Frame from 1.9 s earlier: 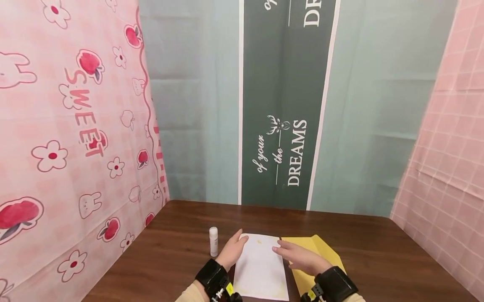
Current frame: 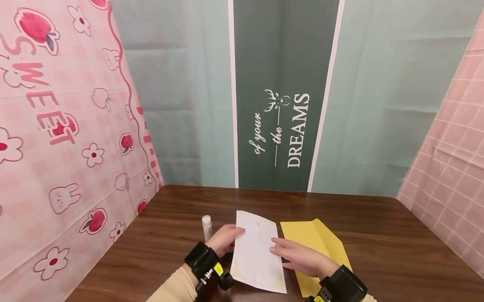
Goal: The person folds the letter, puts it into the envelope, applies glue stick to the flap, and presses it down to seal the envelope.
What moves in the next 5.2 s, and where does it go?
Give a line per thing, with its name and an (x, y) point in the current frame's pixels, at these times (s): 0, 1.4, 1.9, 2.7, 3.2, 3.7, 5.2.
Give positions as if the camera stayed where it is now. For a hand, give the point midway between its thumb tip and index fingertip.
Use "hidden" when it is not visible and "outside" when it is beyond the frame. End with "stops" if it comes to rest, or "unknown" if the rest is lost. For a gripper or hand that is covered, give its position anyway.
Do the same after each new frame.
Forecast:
white letter paper: (258, 251) (255, 230) (255, 239) (260, 243) (260, 246) (257, 247) (252, 243)
left hand: (251, 234) (248, 231) (248, 234) (254, 235) (252, 228) (250, 226) (233, 255)
right hand: (277, 249) (264, 255) (263, 261) (275, 240) (275, 239) (272, 241) (279, 258)

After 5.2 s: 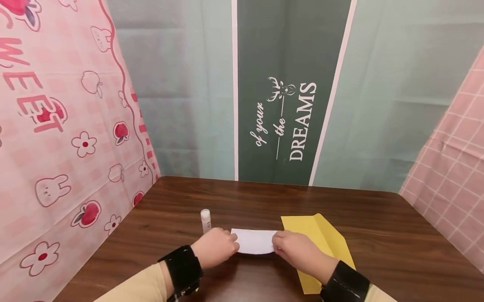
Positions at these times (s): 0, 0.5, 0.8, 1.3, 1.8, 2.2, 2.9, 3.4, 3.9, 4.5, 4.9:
left hand: (234, 252) (245, 255) (257, 246) (260, 243) stops
right hand: (282, 255) (276, 260) (267, 247) (264, 242) stops

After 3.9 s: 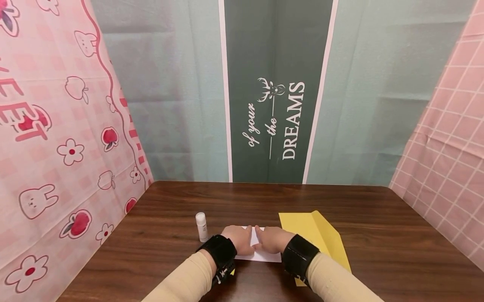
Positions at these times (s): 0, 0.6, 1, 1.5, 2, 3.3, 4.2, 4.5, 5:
left hand: (257, 242) (256, 242) (256, 241) (254, 242) (253, 243) (253, 246) stops

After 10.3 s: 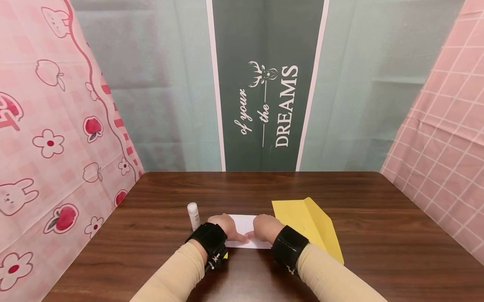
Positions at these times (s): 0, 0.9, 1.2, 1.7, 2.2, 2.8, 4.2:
left hand: (242, 241) (241, 239) (241, 235) (240, 231) (241, 232) (242, 233) (250, 232)
right hand: (258, 238) (259, 238) (259, 238) (260, 238) (261, 238) (262, 239) (252, 229)

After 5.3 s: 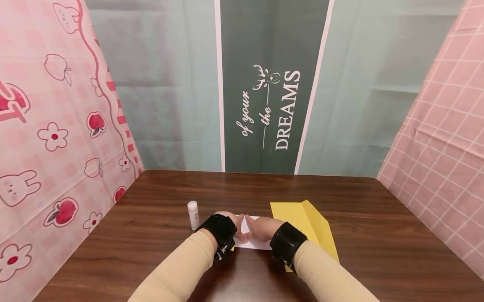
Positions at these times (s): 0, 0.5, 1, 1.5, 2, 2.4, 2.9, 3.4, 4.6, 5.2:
right hand: (250, 229) (251, 229) (252, 229) (253, 228) (254, 228) (256, 229) (257, 230) (257, 231) (257, 236) (258, 236)

